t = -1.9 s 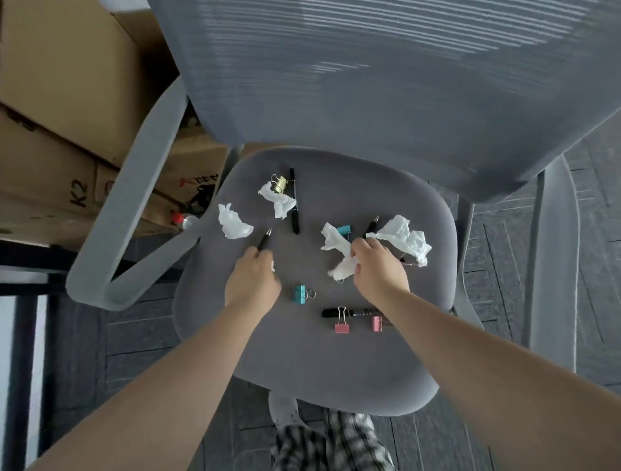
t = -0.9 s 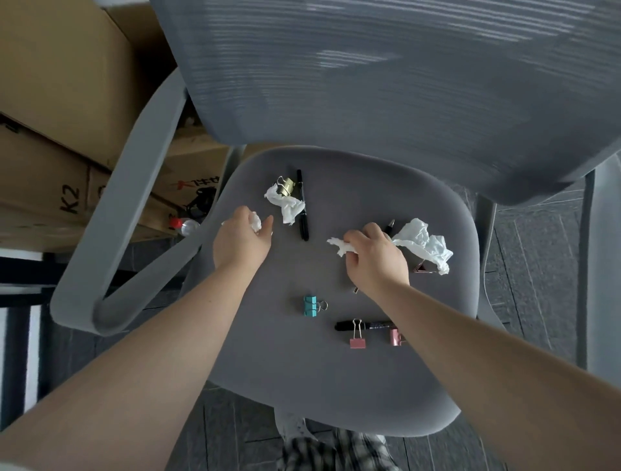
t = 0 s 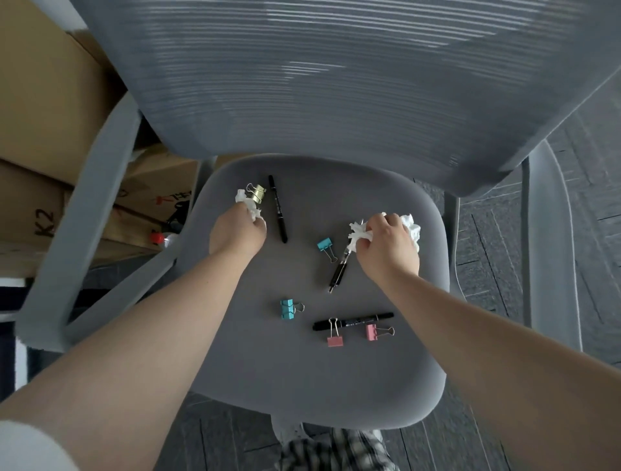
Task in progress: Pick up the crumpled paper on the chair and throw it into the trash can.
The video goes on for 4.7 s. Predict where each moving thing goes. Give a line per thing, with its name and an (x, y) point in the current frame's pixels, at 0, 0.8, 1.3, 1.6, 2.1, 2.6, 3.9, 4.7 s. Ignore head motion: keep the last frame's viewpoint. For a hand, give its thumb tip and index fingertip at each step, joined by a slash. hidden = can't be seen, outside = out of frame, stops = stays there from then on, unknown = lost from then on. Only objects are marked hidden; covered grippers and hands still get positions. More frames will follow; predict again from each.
crumpled white paper: (358, 234) (242, 337) outside outside outside outside hidden hidden
crumpled white paper: (248, 204) (147, 374) outside outside outside outside hidden hidden
crumpled white paper: (409, 230) (275, 294) outside outside outside hidden hidden hidden
left hand: (252, 213)/(251, 204) (145, 389)/(152, 381) outside outside outside outside outside outside
right hand: (369, 236)/(372, 227) (252, 337)/(251, 322) outside outside outside outside outside outside

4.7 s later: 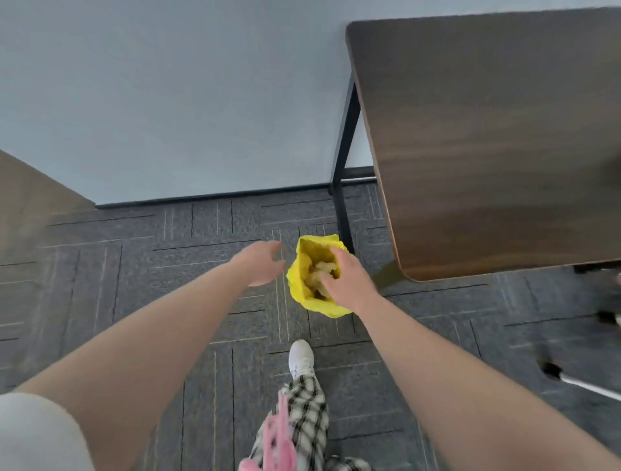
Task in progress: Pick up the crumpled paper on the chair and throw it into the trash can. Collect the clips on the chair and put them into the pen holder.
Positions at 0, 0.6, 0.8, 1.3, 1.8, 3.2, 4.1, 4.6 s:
left hand: (286, 260)/(280, 241) outside/(579, 414) outside outside outside outside outside outside
right hand: (321, 270)/(333, 246) outside outside outside outside outside outside outside

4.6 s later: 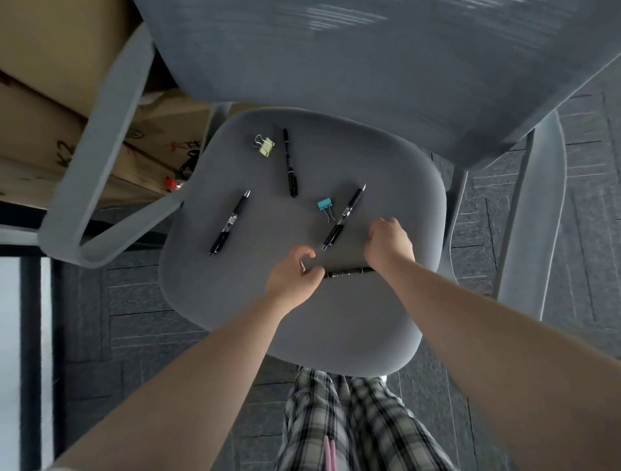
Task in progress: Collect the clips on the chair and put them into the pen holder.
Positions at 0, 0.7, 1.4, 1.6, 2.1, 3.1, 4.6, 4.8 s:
teal binder clip: (325, 204) (323, 204) (326, 207) (326, 205) (295, 242) outside hidden hidden
yellow binder clip: (266, 147) (267, 147) (275, 161) (270, 171) (227, 241) outside hidden hidden
left hand: (315, 266)/(315, 257) (257, 152)/(257, 137) (272, 163)/(266, 156) (266, 170)/(260, 168) (215, 247)/(208, 253) outside outside outside
right hand: (378, 242)/(374, 236) (320, 205)/(333, 199) (326, 209)/(331, 200) (325, 208)/(330, 200) (296, 248)/(297, 232) outside outside outside

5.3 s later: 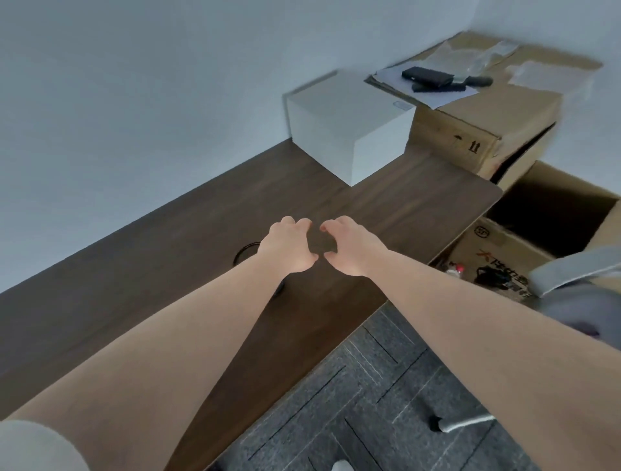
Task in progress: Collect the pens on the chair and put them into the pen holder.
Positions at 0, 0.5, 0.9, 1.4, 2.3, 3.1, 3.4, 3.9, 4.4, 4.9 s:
black click pen: (584, 333) (584, 333) (584, 333) (584, 333) outside outside (615, 342) outside (450, 291) (274, 241)
black marker pen: outside outside outside outside outside outside outside outside (470, 288) (270, 240)
black click pen: outside outside outside outside outside outside outside outside (521, 295) (344, 258)
black marker pen: outside outside outside outside outside outside outside outside (524, 299) (347, 252)
left hand: (317, 253)/(308, 220) (541, 310)/(541, 265) outside (605, 368)/outside outside (620, 350)/(620, 350) (620, 339)/(617, 342) outside (457, 310)/(470, 306) (280, 260)/(288, 250)
right hand: (325, 249)/(320, 223) (583, 334)/(581, 287) outside outside outside outside outside outside (527, 312)/(515, 307) (340, 256)/(336, 257)

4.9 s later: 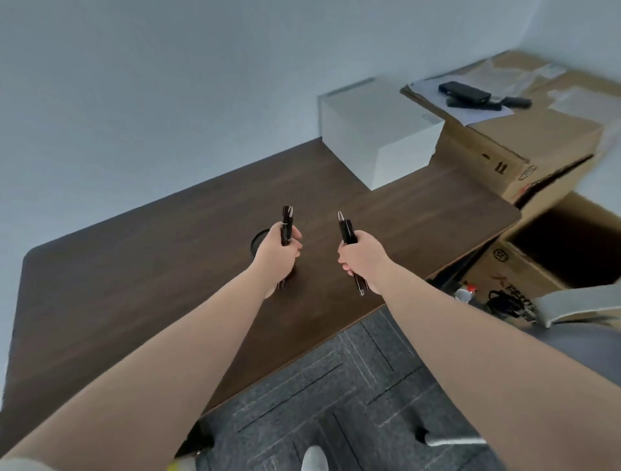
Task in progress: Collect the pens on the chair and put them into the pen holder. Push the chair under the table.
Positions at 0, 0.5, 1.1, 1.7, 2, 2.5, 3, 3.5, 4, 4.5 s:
black click pen: (289, 228) (252, 200) hidden hidden hidden hidden hidden hidden hidden hidden
black marker pen: (285, 225) (245, 198) (258, 216) hidden hidden hidden hidden hidden hidden hidden
black click pen: (350, 253) (286, 198) (277, 210) hidden hidden hidden hidden hidden hidden hidden
black marker pen: (354, 248) (291, 198) (280, 214) hidden hidden hidden hidden hidden hidden hidden
left hand: (292, 245)/(300, 237) (261, 212)/(263, 206) (266, 225)/(266, 219) (289, 220)/(278, 186) (344, 229)/(334, 193) (555, 299)/(546, 248) outside unknown
right hand: (347, 250)/(343, 251) (282, 215)/(277, 207) (273, 226)/(268, 219) (297, 218)/(309, 192) (362, 233)/(377, 204) (608, 313)/outside outside unknown

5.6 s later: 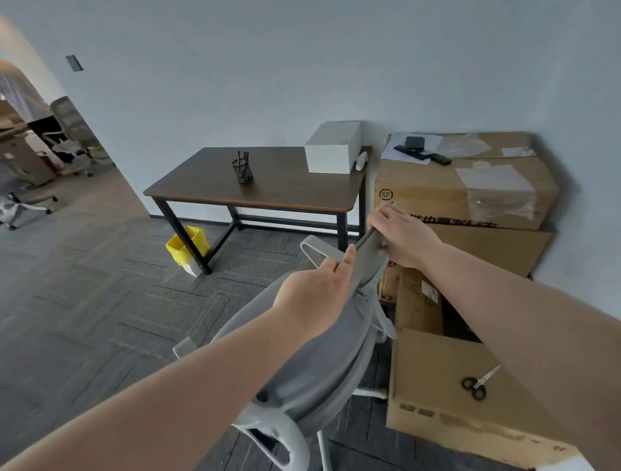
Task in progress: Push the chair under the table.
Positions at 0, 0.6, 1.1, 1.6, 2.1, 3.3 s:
gray mesh office chair: (306, 345) (282, 341) (260, 337) (239, 323) (223, 295) (222, 259)
left hand: (342, 278)/(352, 237) (252, 303)/(263, 267) (152, 296)/(137, 292) (135, 264)/(119, 261) (113, 222)/(111, 220) (122, 188)/(122, 182)
right hand: (387, 239)/(373, 227) (318, 280)/(317, 247) (238, 305)/(237, 275) (208, 274)/(205, 244) (181, 242)/(173, 215) (166, 205)/(164, 181)

